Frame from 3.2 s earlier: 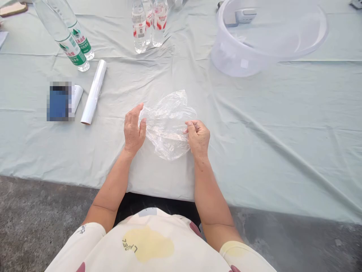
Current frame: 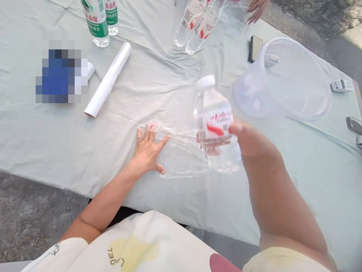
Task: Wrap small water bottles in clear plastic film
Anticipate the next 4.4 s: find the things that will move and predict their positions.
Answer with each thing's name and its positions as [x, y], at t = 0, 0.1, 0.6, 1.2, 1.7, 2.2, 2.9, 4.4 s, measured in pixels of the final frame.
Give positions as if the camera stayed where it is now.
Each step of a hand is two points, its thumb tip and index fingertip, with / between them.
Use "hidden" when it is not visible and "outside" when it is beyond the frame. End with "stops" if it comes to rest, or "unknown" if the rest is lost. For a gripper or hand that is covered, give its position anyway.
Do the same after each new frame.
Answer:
clear plastic film sheet: [180, 153] [179, 152] [198, 144] [198, 154] [196, 152] [193, 143] [191, 151] [198, 163]
small red-label water bottle: hidden [210, 175] [175, 148] [168, 149] [169, 150] [168, 148] [168, 146] [164, 151]
left hand: [163, 173]/[168, 136] [163, 173]/[168, 136] [159, 178]/[169, 143] [158, 168]/[154, 164] [155, 130]/[153, 127] [155, 116]/[158, 118] [158, 177]/[153, 172] [151, 174]/[150, 180]

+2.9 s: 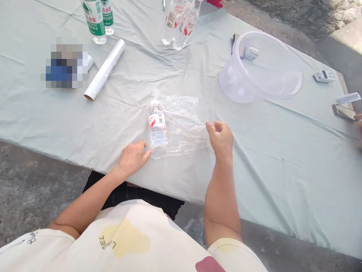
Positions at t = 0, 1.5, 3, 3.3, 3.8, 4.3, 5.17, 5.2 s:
clear plastic film sheet: [178, 126] [179, 130] [200, 150] [197, 152] [203, 152] [209, 153] [236, 157] [238, 155]
small red-label water bottle: [157, 123] [154, 127] [181, 138] [187, 144] [193, 145] [202, 152] [230, 155] [231, 153]
left hand: [149, 150]/[145, 148] [141, 142]/[141, 148] [182, 170]/[185, 167] [191, 186]/[199, 180] [192, 179]/[194, 179] [195, 173]/[198, 172] [198, 174]/[205, 153] [198, 173]/[205, 152]
right hand: [206, 123]/[209, 124] [152, 132]/[152, 121] [184, 121]/[183, 120] [199, 129]/[197, 115] [193, 116]/[190, 116] [210, 129]/[201, 127] [250, 131]/[255, 117] [254, 127]/[254, 116]

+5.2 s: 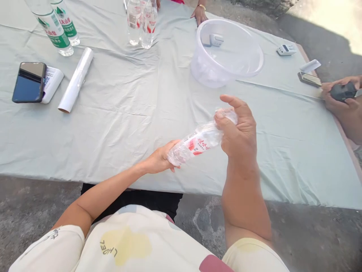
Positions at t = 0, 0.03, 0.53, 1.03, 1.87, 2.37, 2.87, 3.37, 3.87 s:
clear plastic film sheet: [199, 141] [198, 139] [136, 76] [164, 43] outside outside outside hidden hidden
small red-label water bottle: [199, 141] [198, 139] [137, 75] [168, 37] outside outside outside hidden hidden
clear plastic film sheet: hidden hidden hidden hidden hidden [226, 69] [208, 75] [158, 119] [162, 116]
left hand: [182, 165]/[187, 144] [181, 164]/[186, 143] [162, 129]/[164, 118] [159, 119]/[161, 115] [161, 117]/[162, 115] [160, 119]/[162, 115] [158, 121]/[159, 117] [146, 109]/[154, 112] [151, 112]/[147, 113]
right hand: [215, 115]/[217, 102] [216, 111]/[215, 101] [200, 66]/[191, 84] [173, 15]/[176, 19] unknown

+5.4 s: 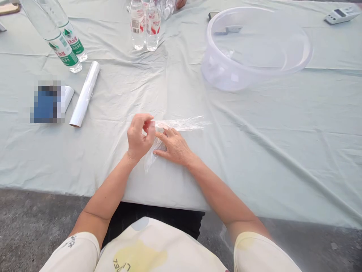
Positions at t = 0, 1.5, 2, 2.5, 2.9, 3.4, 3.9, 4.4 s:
clear plastic film sheet: [169, 132] [181, 136] [179, 146] [179, 144] [178, 139] [170, 134] [169, 133] [169, 151]
left hand: [155, 126]/[156, 123] [149, 160]/[147, 125] [145, 157]/[144, 124] [149, 133]/[144, 122] [147, 131]/[144, 122] [148, 131]/[145, 121] [149, 130]/[145, 122] [151, 153]/[144, 122]
right hand: [153, 149]/[151, 136] [174, 162]/[170, 149] [204, 210]/[204, 212] [201, 203]/[194, 200] [197, 135]/[193, 131] [184, 135]/[189, 141] [175, 159]/[176, 163] [144, 187]/[144, 188]

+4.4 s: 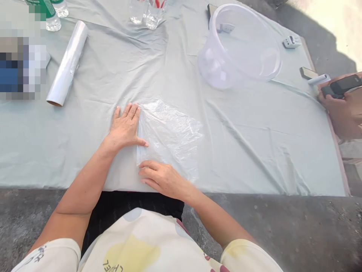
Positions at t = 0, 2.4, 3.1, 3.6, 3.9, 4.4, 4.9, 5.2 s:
clear plastic film sheet: [169, 140] [164, 133] [168, 136] [177, 134] [175, 136] [173, 135] [173, 131] [174, 130]
small red-label water bottle: [155, 10] [153, 127] [151, 131] [161, 129] [159, 129] [154, 134] [151, 133] [152, 137]
left hand: [148, 142]/[141, 107] [145, 151]/[141, 111] [146, 92]/[146, 92] [155, 102]/[154, 101] [153, 100]/[152, 99] [147, 97]/[145, 96] [143, 89]/[143, 91] [142, 119]/[138, 122]
right hand: [144, 175]/[142, 176] [156, 116]/[155, 117] [144, 124]/[157, 113] [148, 123]/[158, 111] [148, 135]/[159, 109] [150, 145]/[155, 125] [144, 145]/[156, 128] [156, 159]/[158, 131]

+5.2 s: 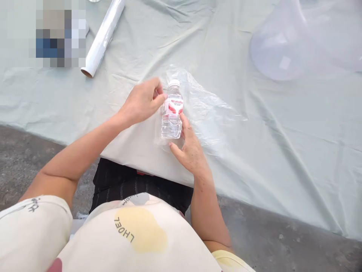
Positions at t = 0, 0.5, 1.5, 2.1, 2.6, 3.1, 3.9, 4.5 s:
clear plastic film sheet: [199, 113] [198, 115] [196, 123] [192, 125] [195, 130] [199, 130] [204, 131] [205, 127]
small red-label water bottle: [173, 110] [175, 110] [170, 112] [173, 111] [175, 113] [181, 112] [192, 116] [188, 116]
left hand: [165, 95]/[160, 99] [153, 136]/[148, 146] [151, 128]/[152, 133] [167, 135]/[169, 139] [166, 136]/[171, 143] [173, 138]/[181, 149] [180, 142]/[188, 155] [180, 145]/[189, 157]
right hand: [171, 142]/[179, 113] [171, 138]/[180, 115] [159, 135]/[174, 129] [189, 84]/[181, 77] [203, 90]/[195, 94] [202, 104]/[204, 88] [204, 87]/[196, 83] [215, 92]/[203, 89]

